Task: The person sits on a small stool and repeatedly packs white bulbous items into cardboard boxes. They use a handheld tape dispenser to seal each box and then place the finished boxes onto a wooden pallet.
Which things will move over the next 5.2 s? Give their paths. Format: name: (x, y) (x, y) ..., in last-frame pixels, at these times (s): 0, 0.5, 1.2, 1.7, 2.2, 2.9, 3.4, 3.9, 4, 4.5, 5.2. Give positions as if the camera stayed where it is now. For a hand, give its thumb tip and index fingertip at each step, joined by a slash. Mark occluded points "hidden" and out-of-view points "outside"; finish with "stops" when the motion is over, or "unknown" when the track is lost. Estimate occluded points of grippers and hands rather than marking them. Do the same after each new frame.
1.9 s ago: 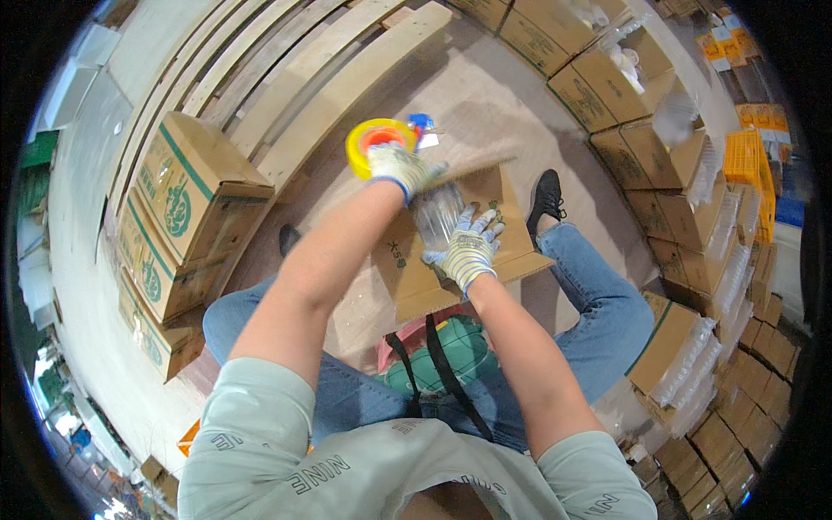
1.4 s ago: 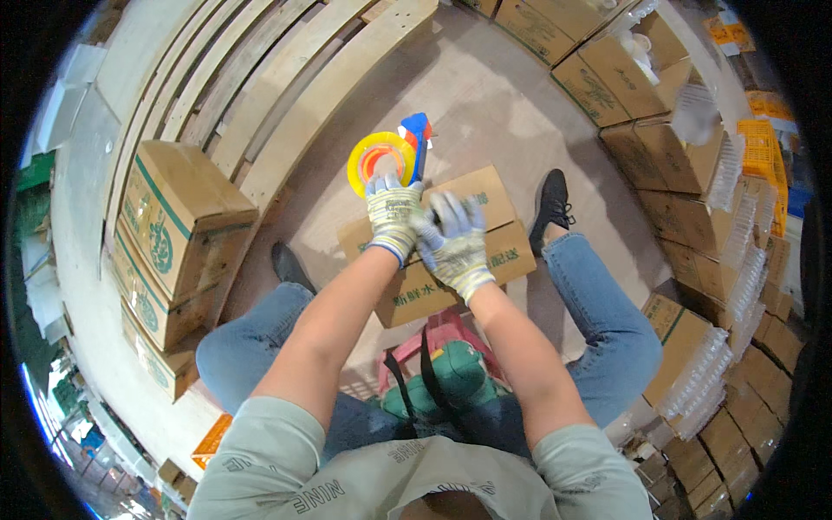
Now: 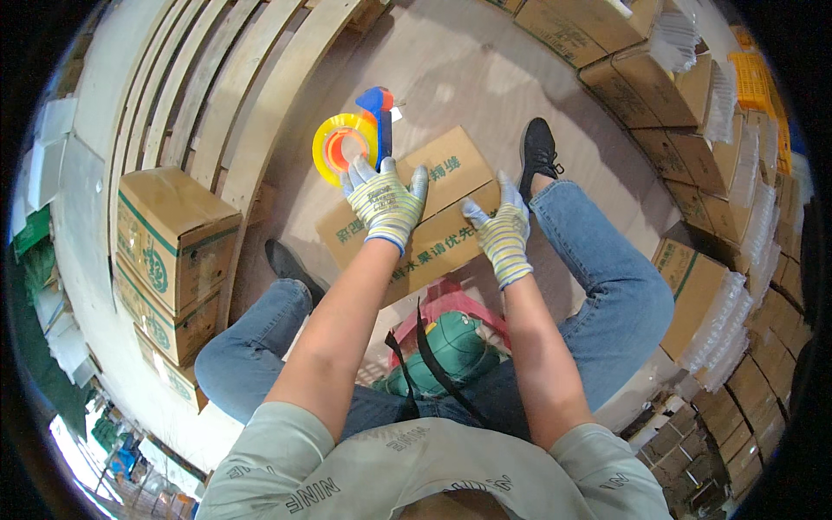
blue and orange tape dispenser with yellow roll: (358, 138) (365, 136) (381, 223) (374, 225) (392, 232) (414, 234) (438, 226) (453, 232) (453, 246) (334, 304) (340, 273)
cardboard box with green-printed top flaps: (416, 214) (420, 215) (415, 208) (414, 208) (414, 210) (414, 210) (417, 217) (426, 222) (441, 214) (397, 237) (405, 224)
left hand: (422, 172)/(388, 161) (418, 167)/(395, 153) (403, 251)/(367, 237) (347, 204)/(347, 225) (389, 223)/(367, 231) (416, 227)/(374, 243) (446, 207)/(395, 238) (460, 214)/(428, 226) (447, 245)/(419, 243) (332, 305)/(311, 313) (354, 244)/(346, 246)
right hand: (463, 205)/(503, 175) (458, 199)/(501, 172) (457, 192)/(495, 171) (455, 193)/(491, 173) (443, 177)/(453, 177) (538, 113)/(542, 131) (469, 159)/(474, 169) (487, 156)/(484, 144) (489, 159)/(485, 145) (380, 201)/(379, 171) (373, 206)/(375, 179)

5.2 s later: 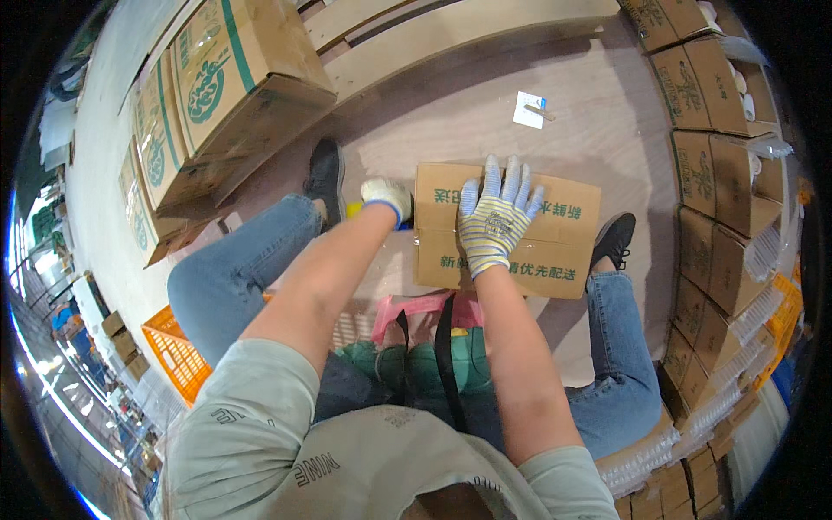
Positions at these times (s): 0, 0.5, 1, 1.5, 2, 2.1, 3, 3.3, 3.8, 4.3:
blue and orange tape dispenser with yellow roll: (377, 214) (369, 207) (378, 295) (353, 314) (352, 301) (353, 289) (352, 166) (356, 196) (316, 169) (379, 236)
cardboard box with green-printed top flaps: (507, 230) (503, 224) (499, 204) (464, 181) (472, 200) (472, 200) (469, 189) (471, 197) outside outside
left hand: (411, 198)/(399, 193) (421, 236)/(410, 220) (367, 315)/(352, 291) (345, 351)/(328, 304) (335, 346)/(318, 285) (330, 325)/(309, 264) (394, 162)/(387, 163) (397, 183)/(394, 186) (328, 140)/(312, 157) (397, 250)/(363, 243)
right hand: (474, 185)/(492, 163) (548, 223)/(563, 216) (553, 223)/(577, 228) (485, 240)/(460, 253) (424, 225)/(415, 249) (443, 193)/(433, 223) (516, 184)/(512, 191) (522, 211)/(517, 213) outside (358, 12)/outside

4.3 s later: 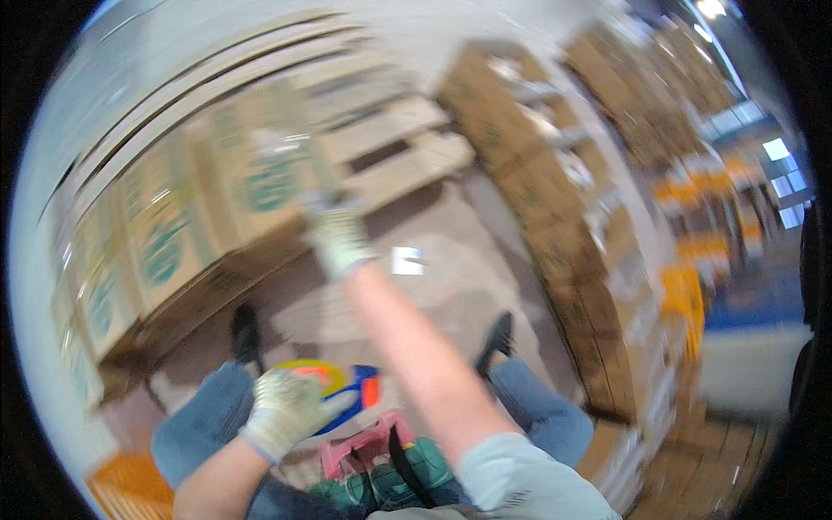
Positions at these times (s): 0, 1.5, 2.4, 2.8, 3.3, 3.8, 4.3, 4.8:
blue and orange tape dispenser with yellow roll: (331, 393) (372, 349) (395, 345) (335, 368) (346, 371) (342, 369) (340, 362) (355, 368)
cardboard box with green-printed top flaps: (269, 162) (269, 181) stops
cardboard box with plain top flaps: hidden (565, 393) (520, 318) (457, 371) (465, 377) (460, 372) (454, 373) (456, 380)
clear air-cushion sheet: hidden (602, 403) (544, 288) (481, 338) (481, 338) (481, 338) (477, 339) (459, 369)
left hand: (351, 401)/(316, 399) (372, 356)/(341, 358) (412, 355)/(402, 341) (379, 378)/(359, 361) (395, 388)/(373, 367) (392, 386)/(372, 366) (392, 386)/(366, 364) (397, 394)/(370, 365)
right hand: (303, 203)/(334, 177) (561, 342)/(552, 343) (459, 354)/(465, 349) (390, 380)/(384, 353) (406, 375)/(399, 348) (450, 373)/(440, 352) (478, 364)/(472, 344) (435, 392)/(445, 372)

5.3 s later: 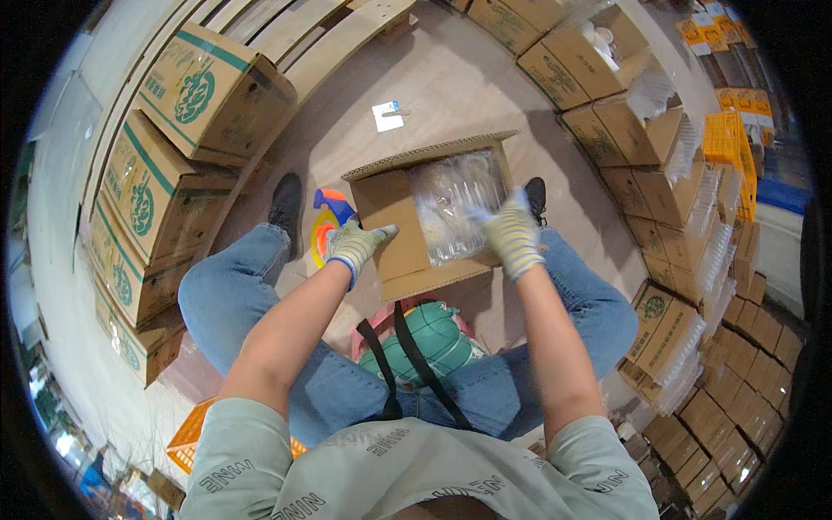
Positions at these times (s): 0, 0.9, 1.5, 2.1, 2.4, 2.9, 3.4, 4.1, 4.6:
blue and orange tape dispenser with yellow roll: (330, 224) (385, 126) (396, 127) (414, 163) (408, 184) (402, 217) (406, 214) (405, 224) (431, 216)
cardboard box with plain top flaps: (435, 214) (435, 222) (431, 212) (423, 211) (424, 204) (418, 204) (437, 205) stops
clear air-cushion sheet: (458, 205) (440, 228) hidden hidden hidden hidden hidden hidden hidden
left hand: (396, 230)/(363, 218) (426, 168)/(406, 158) (428, 166)/(414, 156) (396, 206)/(417, 198) (417, 219)/(401, 189) (394, 180)/(384, 198) (399, 198)/(373, 215) (402, 214)/(374, 224) (441, 207)/(390, 213)
right hand: (465, 209)/(511, 192) (427, 254)/(443, 225) (491, 185)/(521, 177) (490, 186)/(506, 178) (492, 181)/(501, 174) (494, 178)/(497, 171) (472, 161)/(449, 189) (437, 159)/(434, 180) (538, 151)/(539, 162)

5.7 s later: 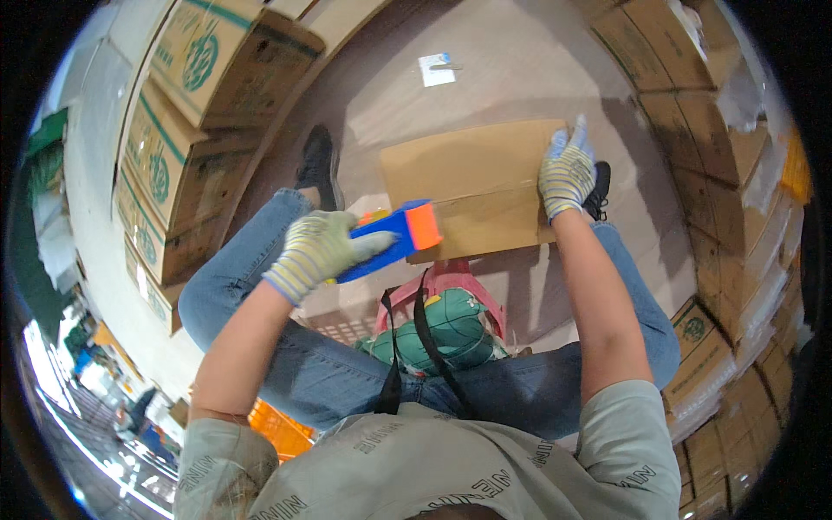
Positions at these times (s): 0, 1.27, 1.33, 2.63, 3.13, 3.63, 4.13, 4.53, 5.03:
blue and orange tape dispenser with yellow roll: (390, 239) (332, 137) (344, 129) (332, 233) (361, 190) (362, 147) (357, 249) (364, 207) (396, 222)
cardboard box with plain top flaps: (477, 190) (483, 187) (483, 193) (489, 180) (470, 206) (480, 107) outside outside outside
left hand: (394, 240)/(357, 238) (399, 132)/(375, 129) (405, 141)/(382, 136) (339, 241)/(308, 228) (400, 183)/(395, 185) (404, 122)/(398, 124) (365, 234)/(356, 228) (403, 220)/(372, 222) (424, 225)/(408, 216)
right hand: (557, 131)/(577, 119) (472, 243)/(473, 238) (521, 217)/(511, 214) (604, 154)/(610, 154) (525, 167)/(532, 173) (564, 76)/(538, 81) outside outside (438, 6)/outside

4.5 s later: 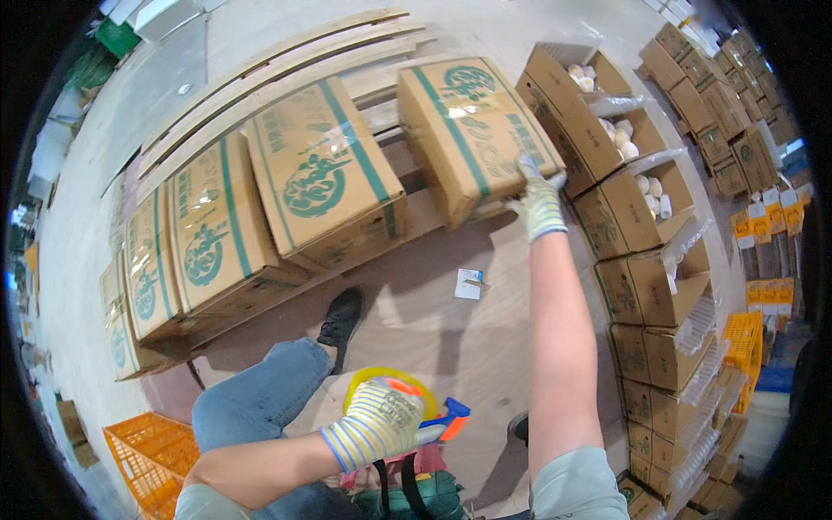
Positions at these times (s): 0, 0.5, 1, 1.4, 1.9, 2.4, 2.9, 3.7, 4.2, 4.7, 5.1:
blue and orange tape dispenser with yellow roll: (410, 408) (418, 418) (452, 420) (419, 430) (448, 421) (455, 446) (480, 456) (514, 372) (491, 339) (505, 329) (516, 333)
cardboard box with plain top flaps: (477, 139) (437, 137) stops
open cardboard box of white bulbous items: hidden hidden hidden hidden hidden hidden hidden (608, 434) (596, 412) (595, 415) (593, 373)
left hand: (447, 431)/(407, 418) (444, 428)/(428, 415) (483, 422)/(462, 404) (433, 419)/(433, 413) (453, 415)/(439, 419) (463, 450)/(428, 450) (488, 460)/(453, 456) (515, 384)/(477, 365) (498, 338)/(463, 331) (516, 349)/(515, 323) (541, 360)/(545, 351)
right hand: (512, 158)/(553, 167) (498, 236)/(503, 214) (655, 474)/(663, 465) outside (619, 487)/(622, 485) (595, 360)/(599, 354) (596, 433)/(599, 428) (607, 372)/(604, 370) (587, 444)/(592, 423) (570, 449)/(569, 434) (606, 400)/(617, 371)

